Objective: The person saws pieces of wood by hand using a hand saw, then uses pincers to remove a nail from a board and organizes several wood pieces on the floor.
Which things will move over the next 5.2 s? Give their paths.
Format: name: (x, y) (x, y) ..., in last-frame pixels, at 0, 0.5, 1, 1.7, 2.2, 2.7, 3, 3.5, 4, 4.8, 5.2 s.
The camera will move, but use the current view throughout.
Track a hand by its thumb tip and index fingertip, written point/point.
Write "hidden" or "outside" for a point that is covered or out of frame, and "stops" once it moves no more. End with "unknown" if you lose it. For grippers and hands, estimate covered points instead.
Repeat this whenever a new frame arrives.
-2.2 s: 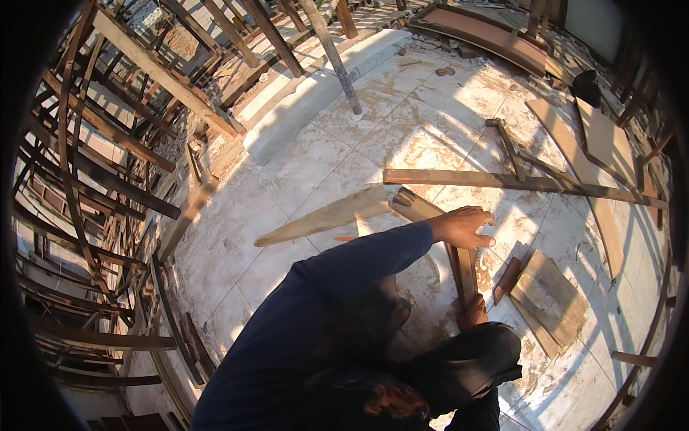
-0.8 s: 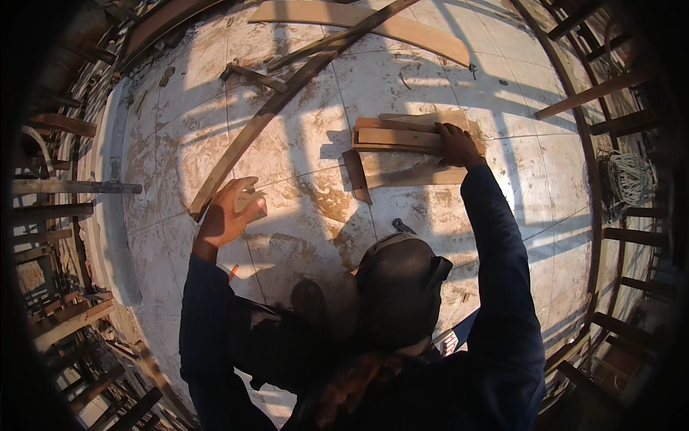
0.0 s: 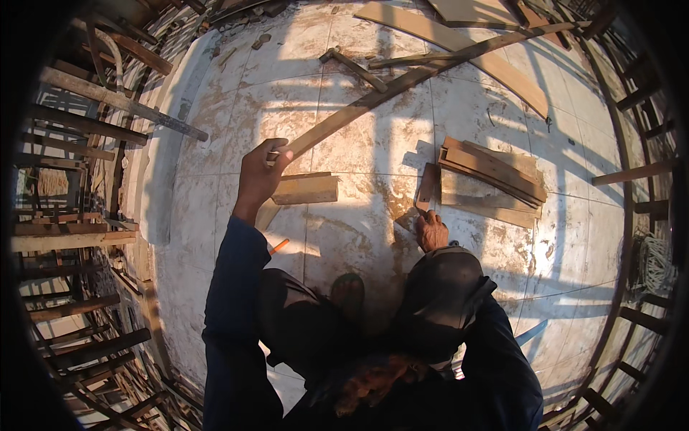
tapered pale wooden plank: (265, 217) (265, 217) (265, 217) (249, 261) (231, 252) (373, 180) (393, 168) (395, 210) (401, 204) (417, 201) (403, 205)
short wide wooden block: (306, 189) (321, 188) (322, 206) stops
small reddish wood offcut: (428, 187) (428, 187) (426, 189) (411, 188) stops
long narrow wooden batten: (404, 83) (373, 103) stops
left hand: (289, 152)/(283, 141) (314, 206)/(314, 170) (327, 220)/(318, 192) (272, 258)/(251, 234) (226, 235)/(225, 229) (384, 156)/(376, 141) (415, 140)/(416, 130) (381, 193)/(378, 166) (326, 238)/(338, 206) (333, 231)/(349, 196) (325, 241)/(331, 210)
right hand: (420, 226)/(422, 217) (434, 245)/(428, 216) (423, 221)/(423, 199) (430, 252)/(421, 233) (439, 263)/(438, 245) (432, 269)/(435, 250) (426, 235)/(421, 218) (415, 216)/(406, 219) (428, 238)/(422, 239) (493, 229)/(508, 215) (494, 180)/(494, 165)

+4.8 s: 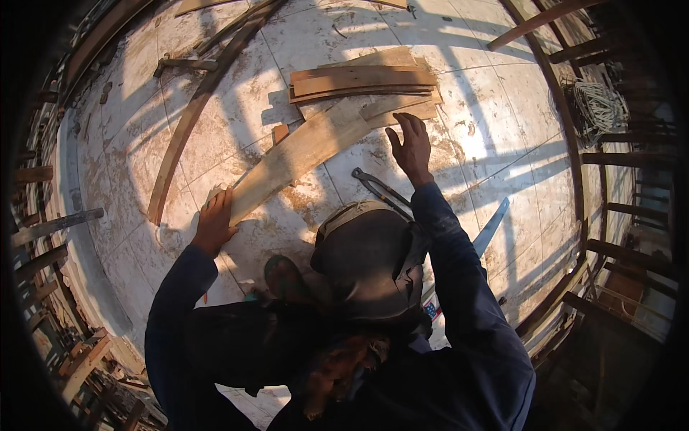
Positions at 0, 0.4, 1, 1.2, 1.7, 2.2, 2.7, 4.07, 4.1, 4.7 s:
tapered pale wooden plank: (301, 151) (284, 165) (279, 162) (265, 173) (258, 176) (262, 170) (272, 164) (253, 183) (254, 180) (278, 163)
thin brown wooden slat: hidden (355, 80) (307, 158) (305, 157) (308, 155) (308, 157) (307, 154) (307, 154) (307, 154) (310, 161)
left hand: (235, 227)/(228, 186) (234, 241)/(222, 209) (234, 233)/(225, 211) (235, 231)/(227, 207) (246, 212)/(235, 190) (247, 196)/(240, 189) (242, 204)/(236, 185) (241, 210)/(231, 191) (242, 209)/(232, 190) (250, 198)/(237, 192)
right hand: (389, 136)/(399, 114) (364, 88)/(358, 73) (304, 163)/(291, 154) (306, 163)/(289, 154) (305, 163)/(286, 156) (326, 182)/(310, 168) (353, 230)/(341, 217) (330, 224)/(318, 216) (330, 223)/(319, 215) (317, 181)/(304, 163)

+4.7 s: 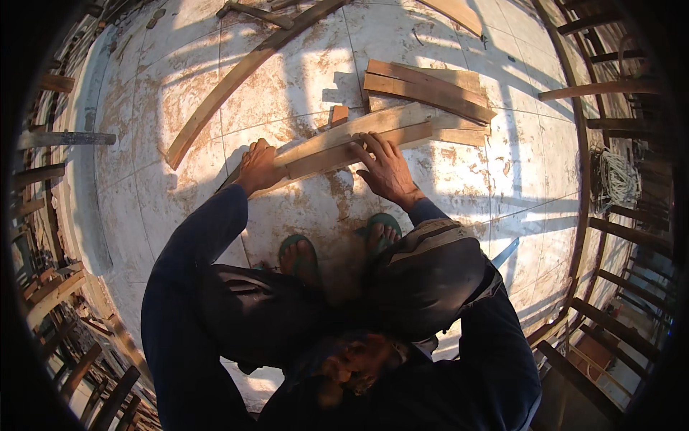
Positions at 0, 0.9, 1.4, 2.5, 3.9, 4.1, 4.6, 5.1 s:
tapered pale wooden plank: (332, 142) (281, 134) (262, 87) (192, 144) (268, 176) (265, 171) (252, 183) (248, 191)
thin brown wooden slat: (358, 151) (378, 187) (423, 87) (383, 22) stops
left hand: (288, 169)/(275, 159) (241, 158)/(231, 144) (215, 154)/(203, 148) (195, 182)/(201, 187) (284, 175)/(299, 170) (282, 162)/(294, 156) (271, 181)/(282, 178) (263, 180)/(277, 171)
right hand: (365, 172)/(360, 151) (379, 197)/(373, 177) (420, 91)/(415, 67) (292, 165)/(274, 148) (303, 171)/(302, 155) (305, 160)/(301, 140) (293, 183)/(281, 152) (297, 186)/(275, 160)

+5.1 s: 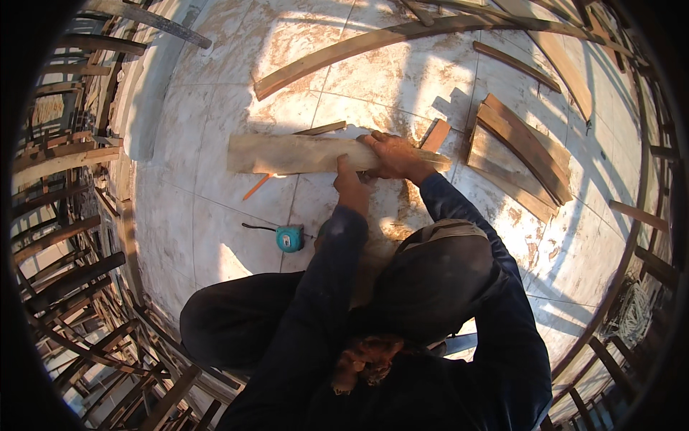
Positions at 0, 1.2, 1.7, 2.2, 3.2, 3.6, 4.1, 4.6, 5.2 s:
tapered pale wooden plank: (323, 154) (356, 154) (354, 148) (342, 146) (340, 154) (337, 155) (339, 164) stops
hand saw with white handle: (460, 345) (460, 345) (480, 337) (465, 345) (516, 244) (382, 193) (379, 226) (372, 241) (367, 243)
left hand: (342, 152)/(358, 150) (356, 154)/(343, 134) (345, 149)/(332, 131) (357, 148)/(343, 128) (365, 156)/(346, 135) (366, 158)/(345, 138) (366, 152)/(350, 143) (367, 155)/(351, 142) (359, 147)/(352, 145)
right hand: (371, 174)/(363, 140) (380, 175)/(375, 141) (453, 288)/(453, 289) (428, 252)/(431, 252) (481, 339)/(489, 332) (367, 266)/(389, 244) (361, 295)/(383, 275) (346, 319)/(368, 301) (340, 320)/(361, 300)

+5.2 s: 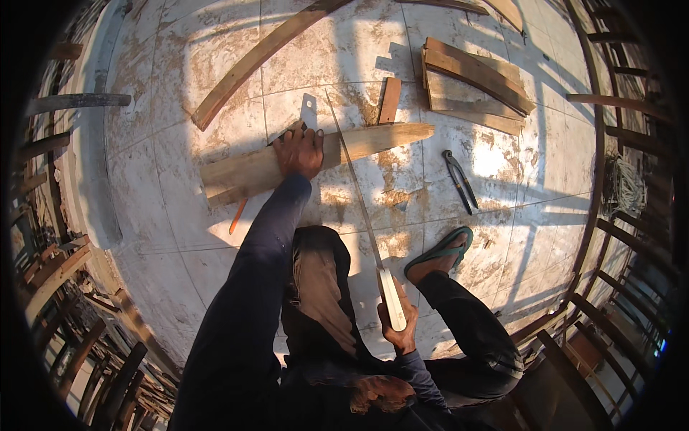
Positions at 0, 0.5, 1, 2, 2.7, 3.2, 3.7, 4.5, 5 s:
tapered pale wooden plank: (308, 155) (310, 152) (314, 172) (316, 165) (317, 157) stops
hand saw with white handle: (367, 221) (380, 235) (371, 227) (368, 243) (374, 210) (375, 225) (382, 237) (373, 215) (373, 225)
left hand: (322, 134)/(313, 135) (314, 129)/(307, 129) (331, 149)/(325, 151) (326, 141)/(319, 144) (322, 139)/(314, 143) (322, 137)/(314, 140) stops
right hand: (381, 302)/(392, 275) (398, 323)/(407, 296) (381, 305)/(389, 283) (384, 323)/(389, 292) (369, 272)/(381, 244) (372, 279)/(382, 252) (380, 301)/(388, 267) (377, 271)/(384, 248) (384, 291)/(391, 268)

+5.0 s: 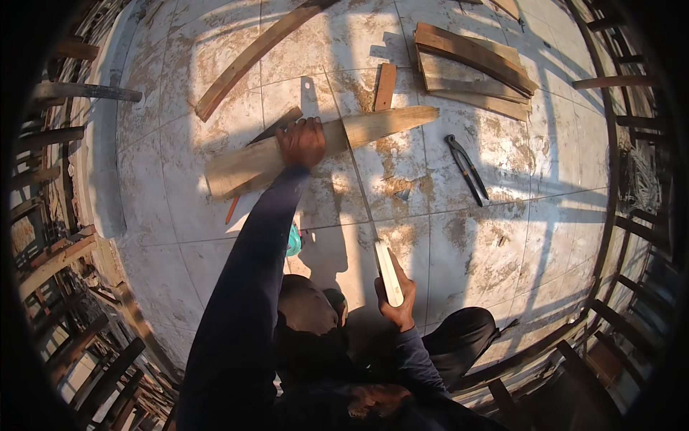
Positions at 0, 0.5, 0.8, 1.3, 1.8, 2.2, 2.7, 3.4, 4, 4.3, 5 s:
tapered pale wooden plank: (312, 143) (312, 145) (310, 143) (310, 144) (312, 146) (310, 137) (311, 139) (311, 136) (310, 125) (312, 140) (313, 149)
hand saw with white handle: (365, 205) (375, 227) (363, 175) (374, 210) (379, 230) (387, 230) (382, 233) (373, 204) (391, 236) (377, 222) (366, 187)
right hand: (383, 287)/(391, 261) (390, 310)/(402, 275) (383, 251)/(389, 230) (392, 288)/(399, 259) (393, 301)/(404, 268) (406, 310)/(412, 286) (399, 299)/(408, 277) (388, 275)/(397, 242) (413, 321)/(422, 292) (396, 304)/(403, 274) (383, 268)/(389, 239)

